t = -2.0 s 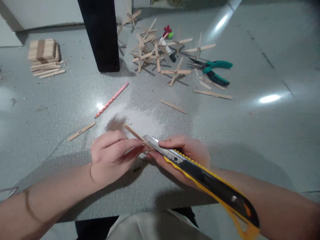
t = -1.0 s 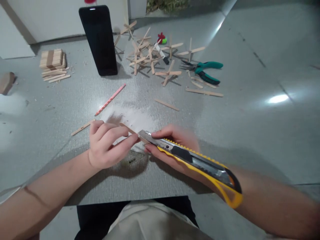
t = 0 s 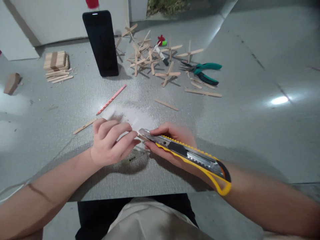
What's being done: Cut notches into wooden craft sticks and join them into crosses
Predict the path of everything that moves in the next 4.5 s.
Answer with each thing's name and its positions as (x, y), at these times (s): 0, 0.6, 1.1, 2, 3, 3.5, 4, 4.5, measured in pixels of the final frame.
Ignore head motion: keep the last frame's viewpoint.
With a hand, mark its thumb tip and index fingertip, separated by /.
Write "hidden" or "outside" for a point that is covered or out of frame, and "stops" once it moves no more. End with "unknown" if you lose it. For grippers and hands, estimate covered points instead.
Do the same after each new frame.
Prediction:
yellow utility knife: (187, 156) (186, 162) (187, 162) (187, 160) (206, 122) (208, 106) (206, 106) (191, 121)
wooden craft stick: (139, 137) (140, 136) (136, 133) (137, 134) (152, 110) (161, 91) (158, 95) (152, 116)
left hand: (138, 138)/(134, 135) (129, 135)/(136, 136) (133, 137)/(137, 139) (132, 135)/(135, 138) (128, 126)/(125, 121) (133, 126)/(132, 119) (93, 98)/(88, 87) (149, 124)/(145, 115)
right hand: (146, 144)/(150, 140) (146, 145)/(150, 142) (146, 145)/(150, 142) (146, 146)/(149, 143) (163, 117)/(168, 110) (174, 94)/(173, 92) (171, 98)/(168, 95) (156, 116)/(153, 110)

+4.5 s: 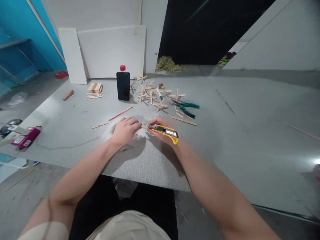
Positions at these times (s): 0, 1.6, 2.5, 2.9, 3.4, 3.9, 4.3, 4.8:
yellow utility knife: (164, 131) hidden (140, 134) stops
wooden craft stick: (145, 126) hidden (134, 127) (139, 128) (144, 126) (144, 124) (143, 127) (143, 127)
wooden craft stick: (100, 125) (100, 125) (100, 125) (100, 125) (105, 125) (122, 123) (129, 128) (134, 128)
left hand: (141, 130)/(140, 124) (127, 123)/(126, 119) (132, 125)/(131, 121) (122, 124)/(120, 120) (105, 125)/(102, 122) (124, 124)/(123, 120) (132, 128)/(131, 124) (134, 128)/(134, 124)

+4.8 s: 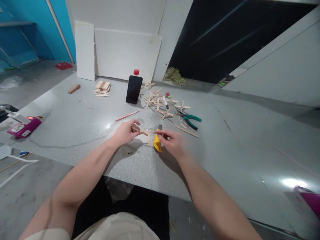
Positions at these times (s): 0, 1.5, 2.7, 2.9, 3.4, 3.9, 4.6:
wooden craft stick: (150, 131) (150, 136) (148, 135) stops
wooden craft stick: (141, 131) (143, 139) (148, 136) stops
left hand: (142, 132)/(141, 127) (143, 139)/(144, 136) (144, 136)/(146, 127) (147, 137)/(148, 133) (146, 137)/(146, 136) (145, 137)/(144, 136) (147, 139)/(147, 136)
right hand: (155, 134)/(155, 131) (159, 136)/(157, 136) (153, 137)/(151, 136) (153, 138)/(150, 136) (153, 140)/(149, 137) stops

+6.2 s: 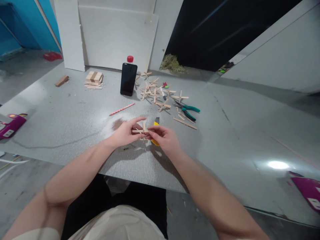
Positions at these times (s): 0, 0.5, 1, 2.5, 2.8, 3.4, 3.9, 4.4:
yellow utility knife: (155, 131) (155, 131) (155, 131) (155, 131) (155, 131) (156, 133) (167, 123) (171, 123)
wooden craft stick: (141, 131) (140, 131) (142, 131) (97, 109) (94, 110) stops
wooden craft stick: (144, 130) (144, 129) (142, 129) (98, 111) (95, 110) stops
left hand: (144, 136)/(147, 119) (144, 136)/(147, 119) (143, 136)/(147, 120) (97, 106)/(92, 103) (88, 98)/(82, 94) (139, 129)/(139, 123) (143, 140)/(145, 135) (121, 116)/(118, 111)
right hand: (148, 132)/(146, 130) (148, 133)/(146, 131) (148, 136)/(146, 130) (151, 129)/(150, 127) (151, 129)/(148, 128) (150, 134)/(151, 130) (162, 125)/(165, 120) (160, 121)/(162, 117)

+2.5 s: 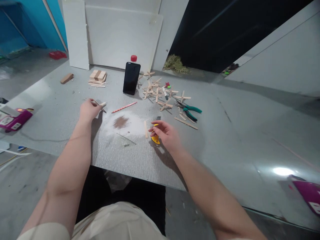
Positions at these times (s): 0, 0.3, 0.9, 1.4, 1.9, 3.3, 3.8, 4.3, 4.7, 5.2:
yellow utility knife: (155, 133) (155, 133) (157, 130) (168, 121) (172, 121) (176, 124) stops
pink pencil: (124, 107) (124, 107) (124, 107) (124, 107) (126, 107) (159, 128) (161, 124) stops
black smartphone: (131, 79) (131, 79) (131, 79) (131, 79) (131, 79) (131, 79) (131, 74) (123, 64) (121, 67) (127, 76)
left hand: (100, 103)/(96, 100) (92, 95)/(86, 91) (140, 127)/(140, 121) (144, 138)/(146, 133) (124, 114)/(121, 109) (132, 111)/(129, 105) (133, 77)/(128, 74) (131, 74)/(119, 64) (129, 76)/(117, 67) (129, 79)/(123, 76)
right hand: (152, 127)/(151, 125) (152, 126)/(149, 126) (151, 132)/(152, 128) (163, 123)/(166, 119) (161, 120)/(163, 116) (147, 126)/(146, 121) (149, 123)/(149, 122) (152, 122)/(150, 125) stops

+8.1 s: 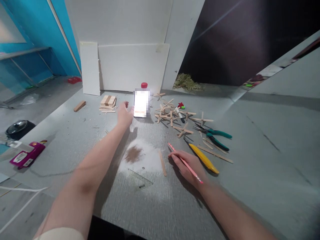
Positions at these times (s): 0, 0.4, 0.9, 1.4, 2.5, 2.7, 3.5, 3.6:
wooden craft stick: (162, 163) (162, 163) (162, 163) (163, 165) (159, 166) (157, 165) (154, 165) (154, 165)
pink pencil: (185, 163) (181, 164) (177, 167) (177, 167) (176, 170) (172, 171) (171, 175) (169, 175)
clear plastic triangle ruler: (140, 180) (140, 180) (142, 182) (139, 177) (156, 170) (153, 165) (150, 166) (150, 167)
left hand: (137, 108)/(133, 104) (148, 173)/(148, 158) (138, 191)/(145, 178) (135, 186)/(139, 177) (151, 174)/(158, 173) (147, 168)/(154, 168) (146, 168)/(150, 172) (146, 167)/(150, 171)
right hand: (173, 155)/(169, 159) (169, 160)/(167, 159) (165, 165)/(162, 163) (165, 165)/(162, 163) (163, 171)/(160, 165) (159, 171)/(157, 166) (158, 173)/(154, 169) (158, 173)/(154, 169)

